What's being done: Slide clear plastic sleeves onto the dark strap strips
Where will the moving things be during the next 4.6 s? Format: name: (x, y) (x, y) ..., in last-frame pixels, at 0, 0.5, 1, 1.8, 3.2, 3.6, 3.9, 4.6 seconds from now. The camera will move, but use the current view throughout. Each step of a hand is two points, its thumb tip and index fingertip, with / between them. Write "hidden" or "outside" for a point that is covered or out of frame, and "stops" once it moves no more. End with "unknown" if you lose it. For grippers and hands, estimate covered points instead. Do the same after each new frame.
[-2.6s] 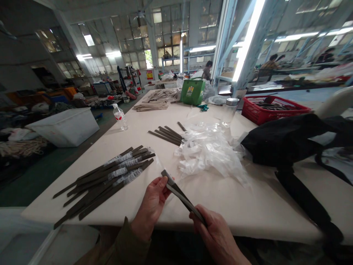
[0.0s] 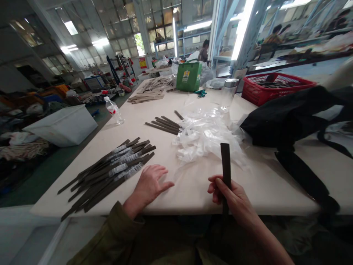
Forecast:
dark strap strip: (227, 180) (204, 185) (192, 178) (194, 178) (191, 205) (191, 206) (192, 206) (183, 188)
clear plastic sleeve: hidden (177, 179) (182, 193) (178, 188) (162, 161) (162, 162) (164, 161) (170, 167)
left hand: (170, 182)/(166, 172) (178, 185)/(179, 193) (185, 201)/(187, 208) (181, 191)/(182, 196) (168, 171)/(169, 171) (166, 170)/(169, 170) (168, 171)/(171, 172) (182, 186)/(187, 185)
right hand: (216, 179)/(210, 181) (195, 183)/(188, 189) (181, 183)/(182, 186) (186, 179)/(189, 187) (186, 206)/(190, 230) (185, 207)/(190, 231) (185, 207)/(189, 232) (187, 198)/(184, 211)

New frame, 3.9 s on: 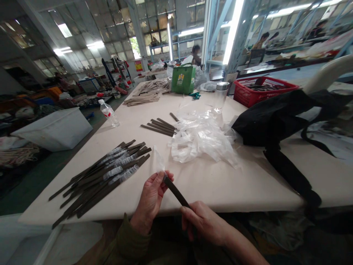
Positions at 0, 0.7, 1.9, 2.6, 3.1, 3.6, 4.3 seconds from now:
bundle of sleeved dark straps: (103, 175) (103, 175) (103, 175) (103, 175) (103, 175) (103, 175) (113, 182)
dark strap strip: (186, 206) (178, 188) (176, 188) (154, 178) (108, 146) (100, 157) hidden
clear plastic sleeve: (159, 162) (165, 169) (177, 189) (155, 178) (109, 144) hidden hidden
left hand: (163, 172)/(165, 173) (177, 186)/(181, 185) (172, 182)/(177, 181) (156, 177)/(162, 174) (113, 146)/(118, 151) (110, 153)/(106, 159) (123, 170)/(130, 167)
right hand: (180, 207)/(184, 232) (181, 198)/(179, 211) (178, 197)/(178, 207) unknown

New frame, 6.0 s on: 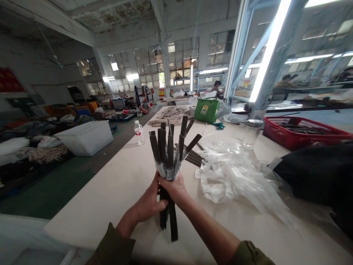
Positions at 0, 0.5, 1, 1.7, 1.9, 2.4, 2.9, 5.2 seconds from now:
bundle of sleeved dark straps: (167, 175) (169, 175) (169, 174) (158, 181) (155, 183) (154, 187) (151, 188) hidden
dark strap strip: hidden hidden (165, 145) (162, 156) (162, 157) (176, 151) (163, 188) hidden
left hand: (168, 199)/(163, 170) (178, 199)/(160, 182) unknown
right hand: (158, 176)/(166, 166) (159, 182)/(166, 168) (158, 185)/(167, 165) (165, 176)/(166, 179) (166, 175)/(167, 177) (175, 164)/(177, 167) (166, 193)/(168, 196) (189, 221)/(187, 225)

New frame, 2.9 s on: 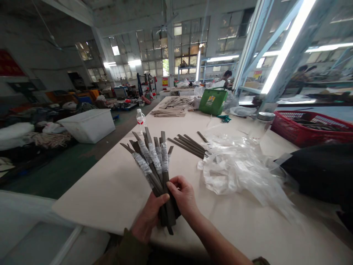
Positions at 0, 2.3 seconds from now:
right hand: (169, 182)/(170, 186) (191, 211)/(188, 214)

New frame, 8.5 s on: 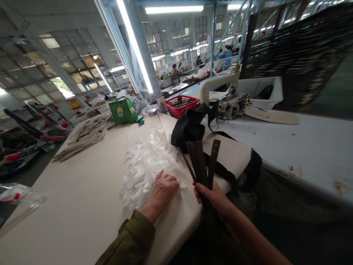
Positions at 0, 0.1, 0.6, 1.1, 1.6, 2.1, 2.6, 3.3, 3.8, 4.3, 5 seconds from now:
bunch of bare dark straps: (205, 180) (202, 179) (176, 187) (168, 193) (155, 197) (173, 209) (161, 250) (157, 253) (158, 232) (143, 224) (143, 230)
dark strap strip: hidden hidden hidden hidden hidden (164, 217) (159, 232) (155, 233) (142, 243) (126, 236) (123, 247)
clear plastic sleeve: hidden hidden (168, 216) (163, 221) (159, 225) (54, 232) (111, 223) (105, 224) (96, 227) (103, 225) (115, 248)
left hand: (178, 185)/(178, 187) (175, 188)/(175, 192) (160, 220)/(168, 218) (154, 231)/(156, 221) (167, 231)/(172, 234) (51, 225)/(53, 230) (111, 218)/(113, 214) (105, 222)/(113, 217) (113, 229)/(121, 224) (120, 231)/(127, 231) (99, 230)/(108, 221)
right hand: (195, 183)/(194, 189) (193, 182)/(193, 190) (170, 199)/(169, 200) (162, 208)/(162, 206) (156, 214)/(159, 213) (167, 223)/(175, 229) (179, 242)/(168, 242) (174, 241)/(162, 242) (151, 251)/(162, 262) (133, 247)/(149, 255) (134, 251)/(150, 258)

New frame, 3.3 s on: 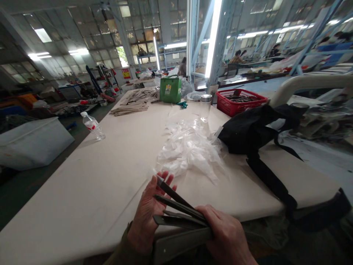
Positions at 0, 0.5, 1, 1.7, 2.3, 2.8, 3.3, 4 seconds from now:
bunch of bare dark straps: (189, 222) (193, 207) (183, 193) (180, 197) (218, 184) (218, 187) (221, 187) (171, 177)
dark strap strip: (189, 206) (176, 206) (169, 194) (165, 200) (84, 164) (85, 197) stops
clear plastic sleeve: (156, 176) (149, 175) (154, 176) (162, 197) (87, 161) (93, 187) stops
clear plastic sleeve: hidden hidden hidden hidden hidden hidden (161, 165) (160, 198)
left hand: (155, 175)/(158, 174) (160, 183)/(163, 182) (165, 187)/(169, 191) (150, 178)/(154, 175) (97, 162)/(97, 158) (137, 177)/(139, 171) (159, 165)/(160, 169) (158, 204)/(158, 208)
right hand: (207, 223)/(196, 217) (186, 218)/(190, 231) (174, 206)/(180, 219) (173, 208)/(180, 222) (204, 186)/(202, 186) (206, 187)/(200, 187) (208, 188)/(203, 188) (160, 189)/(155, 187)

